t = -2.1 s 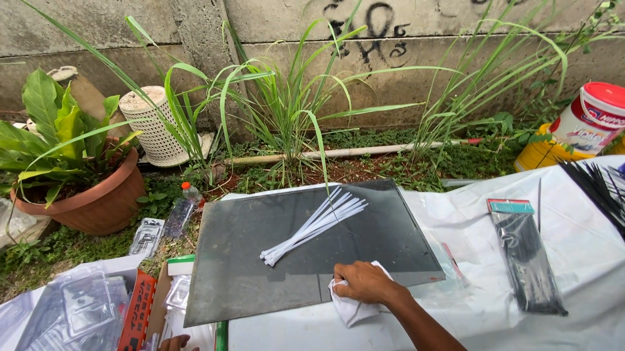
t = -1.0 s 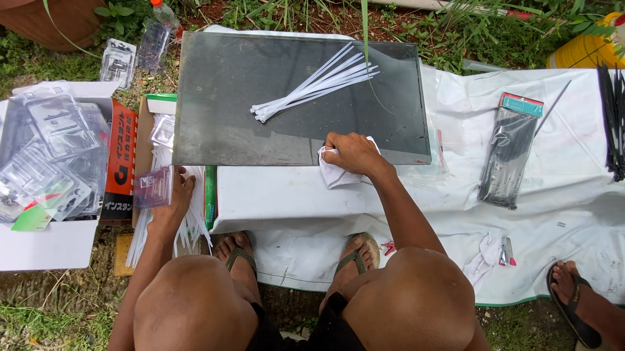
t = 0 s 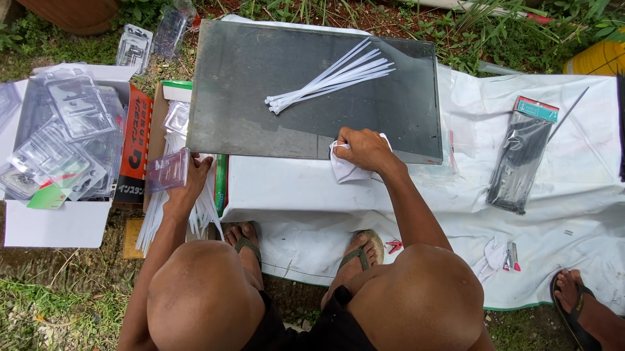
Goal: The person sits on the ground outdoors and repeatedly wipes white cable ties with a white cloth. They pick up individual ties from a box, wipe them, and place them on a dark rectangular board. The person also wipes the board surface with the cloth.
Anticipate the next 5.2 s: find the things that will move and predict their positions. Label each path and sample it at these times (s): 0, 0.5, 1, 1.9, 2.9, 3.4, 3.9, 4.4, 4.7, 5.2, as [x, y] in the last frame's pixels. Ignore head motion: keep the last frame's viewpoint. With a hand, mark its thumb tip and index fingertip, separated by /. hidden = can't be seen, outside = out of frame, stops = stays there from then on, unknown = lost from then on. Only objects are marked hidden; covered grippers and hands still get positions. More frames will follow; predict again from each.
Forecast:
white cloth: [350, 164] [349, 164] [349, 165] [336, 135] [335, 157] [336, 154] [346, 157] [341, 156] [344, 157] [384, 152]
white cable tie: hidden [186, 184] [169, 180] [298, 172] hidden hidden hidden hidden hidden [330, 114]
clear plastic blister pack: [168, 171] [150, 174] [151, 163] [151, 131] stops
left hand: [210, 161]/[198, 162] [193, 149]/[194, 154] [161, 143]/[169, 147] [332, 123]/[322, 127] [320, 116]/[324, 114] [319, 118]/[320, 113] [315, 120]/[316, 118] [319, 130]/[319, 129] [322, 130]/[323, 126] [279, 109]/[279, 107]
right hand: [336, 150]/[345, 150] [336, 149]/[344, 149] [336, 149]/[345, 150] [335, 113]/[332, 114] [327, 120]/[330, 124] [326, 120]/[329, 125] [327, 125]/[329, 133] [325, 128]/[326, 132] [327, 128]/[329, 135] [373, 123]/[374, 133]

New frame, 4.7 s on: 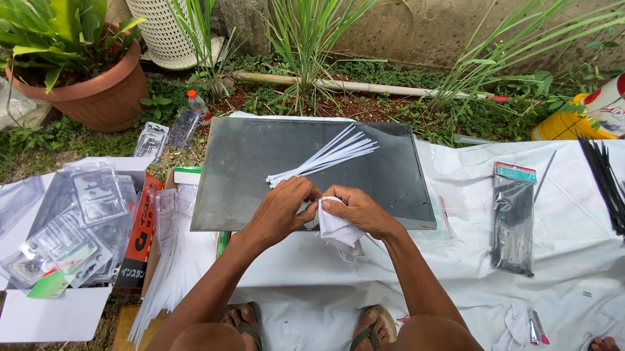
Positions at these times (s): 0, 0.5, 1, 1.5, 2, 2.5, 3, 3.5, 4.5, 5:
white cloth: [339, 228] [376, 222] [384, 191] [315, 212] [336, 203] [399, 186] [307, 211] [349, 206] [324, 218] [385, 205]
white cable tie: hidden [324, 191] [340, 176] [329, 182] [317, 189] [328, 172] [351, 216] [329, 182] [324, 180] [322, 180]
left hand: [317, 205]/[317, 202] [278, 189]/[278, 188] [286, 194]/[283, 194] [301, 191]/[298, 196] [281, 187]/[280, 192] [254, 173]/[254, 177] [302, 194]/[302, 200] [267, 181]/[270, 184] [303, 203]/[305, 201] [261, 181]/[260, 178]
right hand: [322, 203]/[324, 209] [362, 196]/[365, 204] [386, 167]/[385, 172] [310, 201]/[311, 194] [332, 191]/[335, 189] [408, 167]/[411, 170] [308, 203]/[305, 195] [350, 184]/[350, 186] [315, 198]/[320, 204] [380, 177]/[387, 184]

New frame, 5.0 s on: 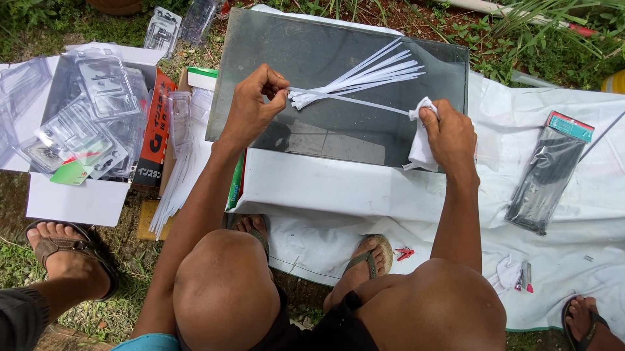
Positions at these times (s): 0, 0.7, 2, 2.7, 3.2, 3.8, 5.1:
white cloth: [422, 141] [367, 137] [366, 136] [364, 136] [366, 136] [368, 137] [336, 132]
white cable tie: [356, 101] [342, 77] hidden hidden hidden hidden hidden
white cable tie: hidden hidden hidden hidden [197, 188] [193, 191] [344, 172]
left hand: [285, 93]/[285, 89] [301, 88]/[302, 86] [209, 164]/[200, 159] [206, 157]/[200, 158] [194, 155]/[195, 157] [195, 154]/[196, 159] [347, 183]/[341, 186]
right hand: [425, 108]/[430, 117] [364, 132]/[374, 139] [363, 130]/[370, 137] [363, 130]/[371, 136] [364, 130]/[371, 136] [367, 131]/[374, 138] [363, 111]/[349, 106]

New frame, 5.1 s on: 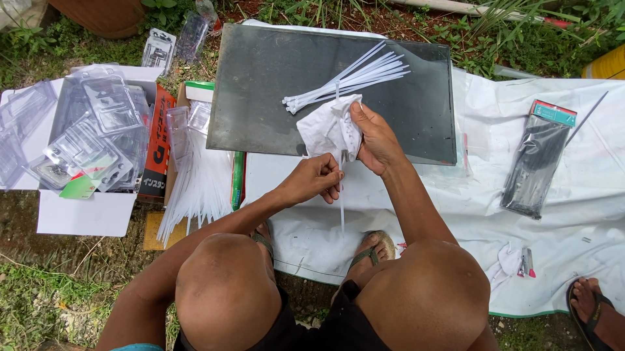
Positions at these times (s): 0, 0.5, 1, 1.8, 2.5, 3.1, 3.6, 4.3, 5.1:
white cloth: [330, 129] [352, 154] [351, 169] [382, 88] [430, 90] [344, 160] [346, 151] [434, 89] [340, 113]
white cable tie: [341, 166] [334, 122] [321, 146] [357, 145] [347, 107] [317, 136] [351, 134] [296, 141] [313, 162]
left hand: [344, 174]/[339, 179] [315, 128]/[317, 125] [305, 146]/[302, 145] [315, 141]/[313, 152] [278, 126]/[278, 134] [300, 135]/[299, 136] [287, 123]/[287, 125] [257, 84]/[256, 81] [333, 118]/[326, 112]
right hand: [354, 108]/[341, 104] [340, 129]/[339, 133] [334, 150]/[335, 153] [362, 103]/[354, 95] [444, 75]/[442, 71] [329, 137]/[330, 138] [335, 131]/[335, 130] [478, 60]/[456, 53] [332, 104]/[327, 108]

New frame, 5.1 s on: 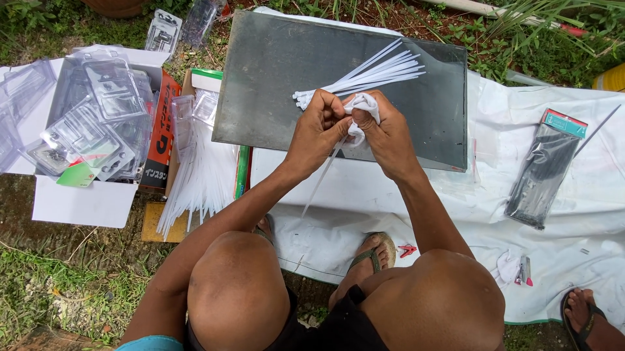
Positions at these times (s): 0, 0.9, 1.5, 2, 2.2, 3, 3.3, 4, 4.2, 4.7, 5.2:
white cloth: [360, 115] [361, 127] [446, 117] [382, 140] stops
white cable tie: [327, 164] [342, 117] [327, 61] hidden hidden hidden hidden hidden hidden hidden hidden
left hand: [351, 118]/[343, 112] [329, 109]/[329, 105] [294, 83]/[287, 84] [318, 100]/[318, 95] [317, 99]/[317, 94] [304, 70]/[304, 69] [306, 76]/[302, 70] [223, 134]/[214, 134] [225, 157]/[218, 157] [216, 160]/[207, 153] [221, 157]/[218, 157]
right hand: [354, 105]/[346, 108] [352, 125]/[358, 126] [449, 110]/[452, 108] [377, 143]/[378, 138] stops

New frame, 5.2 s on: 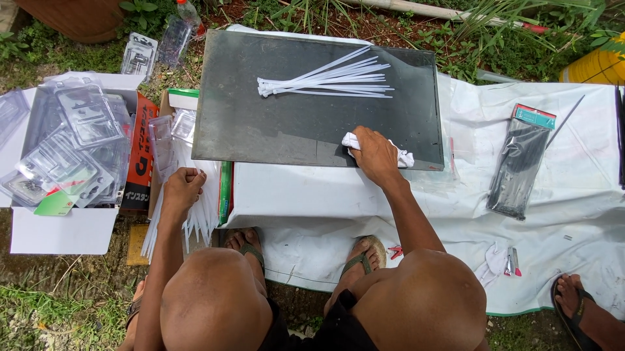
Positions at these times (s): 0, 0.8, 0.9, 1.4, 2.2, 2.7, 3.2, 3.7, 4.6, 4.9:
white cloth: [355, 143] [356, 143] [355, 144] [356, 143] [324, 151] [334, 166] [333, 166] [380, 149] [331, 168] [335, 148]
white cable tie: [200, 197] [193, 202] [190, 203] [182, 209] [311, 178] [315, 162] [319, 146] [324, 129] [350, 143] [358, 147]
left hand: [202, 175]/[199, 175] [195, 168]/[196, 177] [190, 167]/[193, 175] [180, 172]/[181, 183] [311, 185]/[306, 188] [319, 139]/[326, 134] [318, 145]/[315, 145] [267, 123]/[268, 125] [314, 135]/[310, 144] [307, 128]/[300, 138]
right hand: [354, 149]/[355, 143] [354, 150]/[355, 143] [353, 149]/[354, 143] [354, 149]/[355, 143] [338, 125]/[326, 130] [317, 146]/[325, 157] [322, 151]/[325, 158] [376, 140]/[378, 143] [325, 148]/[323, 143] [337, 141]/[333, 137]

